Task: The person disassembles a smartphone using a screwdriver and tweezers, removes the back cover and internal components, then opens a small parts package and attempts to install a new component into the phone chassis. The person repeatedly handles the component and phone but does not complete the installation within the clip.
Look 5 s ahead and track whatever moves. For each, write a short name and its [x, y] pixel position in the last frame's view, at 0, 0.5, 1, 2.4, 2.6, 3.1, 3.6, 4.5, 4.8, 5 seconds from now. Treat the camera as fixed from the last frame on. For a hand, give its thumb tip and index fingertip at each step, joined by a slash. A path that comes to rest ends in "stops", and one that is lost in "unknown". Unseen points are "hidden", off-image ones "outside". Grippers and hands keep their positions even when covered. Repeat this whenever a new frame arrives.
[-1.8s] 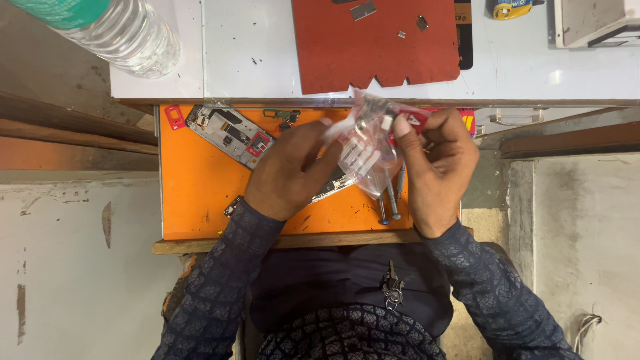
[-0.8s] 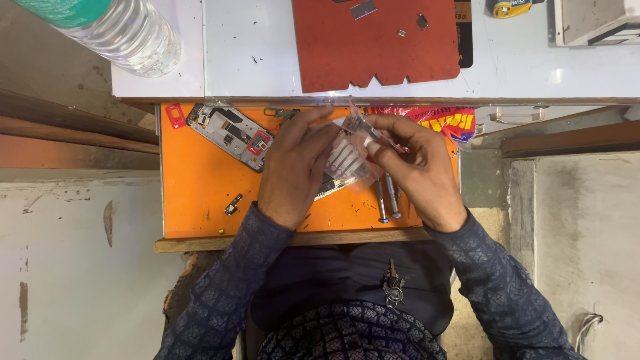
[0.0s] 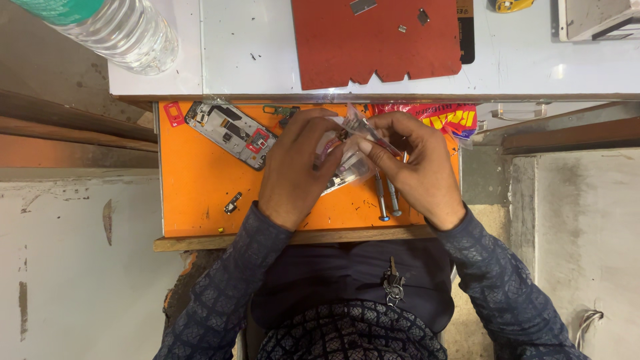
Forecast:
clear plastic parts bag with red label: [354, 146] [352, 143] [360, 148] [388, 119] [403, 121] hidden hidden hidden hidden hidden
black charging port flex cable: [352, 130] [350, 129] [356, 136] [367, 127] [374, 120] [362, 107] [370, 125] [373, 139] [388, 162] [378, 178]
open silver phone chassis with black battery: [337, 178] [337, 178] [337, 178] [337, 178] [337, 178] [337, 178] [337, 178] [337, 178] [330, 161] [325, 165]
left hand: [340, 151]/[335, 128] [336, 142]/[334, 128] [347, 149]/[341, 133] [347, 141]/[345, 112] [345, 144]/[344, 127] [332, 129]/[331, 120] [341, 143]/[342, 137] [373, 189]/[373, 154] [326, 188]/[322, 151] [325, 198]/[322, 158]
right hand: [362, 147]/[365, 132] [356, 155]/[370, 116] [376, 133]/[372, 121] [429, 92]/[429, 95] [443, 96]/[447, 78] [556, 54]/[575, 18] [399, 133]/[394, 104] [385, 145]/[382, 139] [400, 171]/[396, 152] [390, 178]/[382, 169]

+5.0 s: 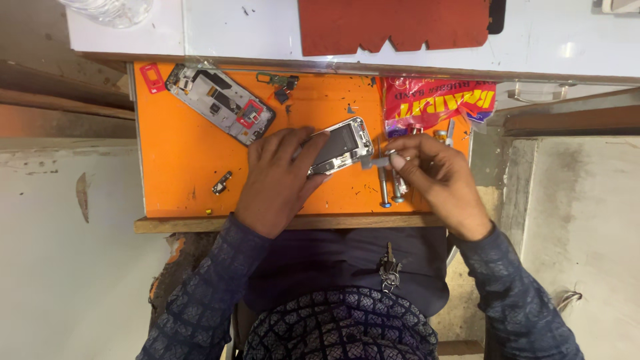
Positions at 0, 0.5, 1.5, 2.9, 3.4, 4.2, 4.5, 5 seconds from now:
black charging port flex cable: [383, 160] [376, 156] [375, 160] [375, 160] [381, 158] [383, 174] [403, 156] [399, 151]
open silver phone chassis with black battery: [330, 148] [318, 139] [323, 139] [324, 140] [327, 138] [340, 144] [344, 136] [350, 146]
left hand: [324, 180]/[323, 136] [304, 184]/[328, 157] [313, 188]/[335, 161] [317, 194]/[335, 160] [313, 174]/[335, 141] [334, 172]/[332, 128] [359, 161]/[337, 125] [357, 161]/[343, 118]
right hand: [397, 161]/[389, 150] [389, 156]/[380, 146] [381, 166]/[383, 151] [380, 165]/[381, 148] [386, 166]/[399, 142] [373, 176]/[384, 141] [392, 167]/[433, 112] [384, 169]/[416, 101]

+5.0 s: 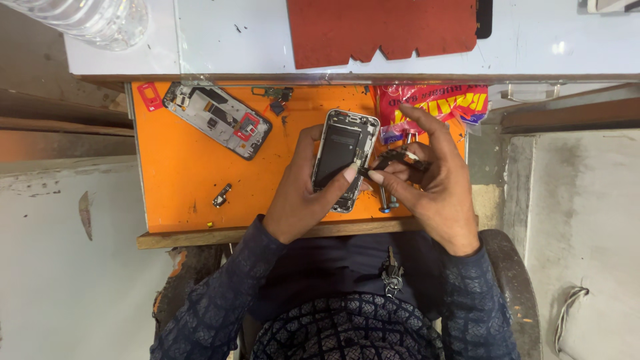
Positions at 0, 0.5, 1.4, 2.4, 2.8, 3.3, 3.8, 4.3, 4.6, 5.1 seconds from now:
black charging port flex cable: [392, 160] [384, 152] [390, 151] [397, 161] [399, 168] [398, 174] [399, 174] [397, 179] [397, 178] [394, 170]
open silver phone chassis with black battery: [343, 159] [339, 160] [344, 163] [350, 167] [351, 170] [350, 174] stops
left hand: [352, 171]/[336, 130] [349, 171]/[328, 131] [352, 171]/[332, 138] [357, 179]/[336, 150] [360, 180]/[339, 151] [358, 184]/[342, 156] [356, 185]/[340, 157] [355, 188]/[339, 161] [355, 187]/[337, 160] [356, 185]/[339, 154]
right hand: [378, 178]/[406, 111] [369, 180]/[419, 117] [373, 174]/[380, 159] [371, 181]/[384, 169] [371, 179]/[384, 172] [374, 183]/[384, 172] [373, 182]/[383, 171] stops

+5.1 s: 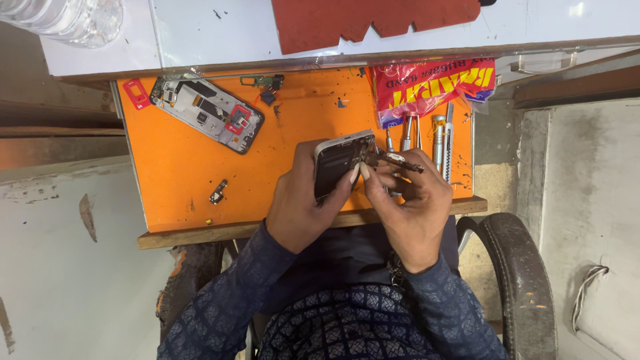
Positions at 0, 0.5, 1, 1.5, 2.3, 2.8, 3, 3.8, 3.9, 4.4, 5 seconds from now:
black charging port flex cable: [392, 159] [395, 156] [394, 151] [390, 159] [399, 154] [401, 165] [403, 167] [407, 168] [405, 173] [410, 175] [406, 163]
open silver phone chassis with black battery: [341, 165] [340, 163] [340, 162] [339, 162] [342, 164] [342, 167] [343, 168] [344, 174] stops
left hand: [352, 177]/[332, 145] [353, 175]/[335, 144] [352, 173]/[331, 149] [352, 171]/[330, 150] [354, 175]/[332, 153] [354, 177]/[331, 156] [354, 178]/[333, 157] [357, 182]/[332, 161] [357, 182]/[332, 161] [354, 185]/[337, 164] [351, 186]/[337, 165]
right hand: [369, 174]/[375, 161] [368, 171]/[377, 159] [372, 174]/[385, 154] [369, 174]/[387, 157] [373, 173]/[391, 156] [373, 176]/[399, 164] [374, 177]/[400, 165] [377, 181]/[412, 168] [378, 183]/[415, 168] [381, 185]/[421, 162] [374, 184]/[416, 152]

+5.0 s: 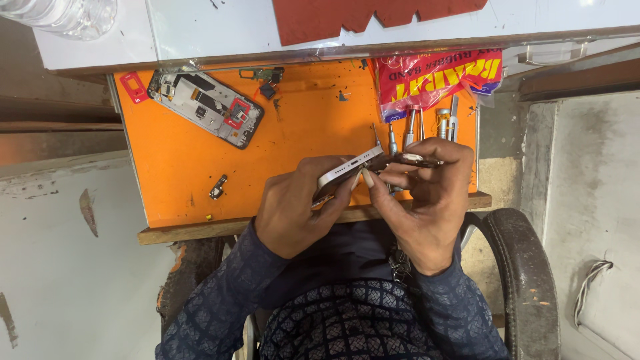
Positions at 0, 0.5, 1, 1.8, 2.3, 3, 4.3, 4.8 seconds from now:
black charging port flex cable: [408, 159] [397, 142] [391, 138] [409, 128] [370, 113] stops
open silver phone chassis with black battery: [347, 173] [336, 163] [333, 162] [315, 159] [314, 149] [303, 150] [299, 148] [299, 147]
left hand: [352, 184]/[337, 161] [349, 172]/[327, 145] [348, 170]/[325, 142] [319, 156]/[312, 111] [310, 148]/[316, 108] [303, 186]/[293, 127] [287, 188]/[299, 177] [288, 191]/[295, 177]
right hand: [375, 181]/[419, 148] [371, 170]/[420, 129] [369, 167]/[418, 120] [390, 153]/[437, 108] [390, 148]/[397, 136] [405, 137]/[404, 131] [338, 178]/[315, 167] [345, 187]/[324, 175]

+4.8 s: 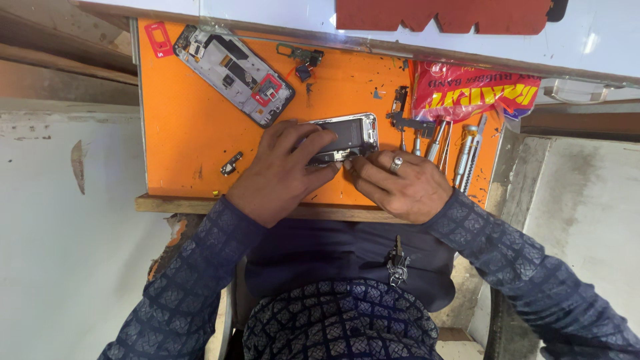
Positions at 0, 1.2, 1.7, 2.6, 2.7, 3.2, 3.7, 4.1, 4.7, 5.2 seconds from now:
black charging port flex cable: [404, 117] [404, 117] [404, 117] [419, 111] [417, 115] [442, 112] [445, 124] [444, 133] [440, 139] [439, 140]
open silver phone chassis with black battery: [335, 139] [334, 139] [334, 141] [350, 151] [353, 148] [377, 136] [390, 141] [389, 142] stops
left hand: [316, 182]/[325, 169] [319, 168]/[326, 130] [318, 170]/[326, 124] [336, 184]/[346, 114] [345, 182]/[354, 120] [392, 148]/[379, 117] [401, 162]/[381, 117] [404, 165]/[376, 125] [402, 165]/[376, 128] [402, 168]/[376, 134]
right hand: [373, 187]/[355, 171] [363, 178]/[342, 162] [365, 185]/[341, 162] [421, 145]/[419, 133] [415, 149]/[415, 138] [430, 151]/[437, 137] [427, 157]/[438, 146] [426, 163]/[441, 141] [424, 161]/[438, 146] [422, 163]/[438, 148]

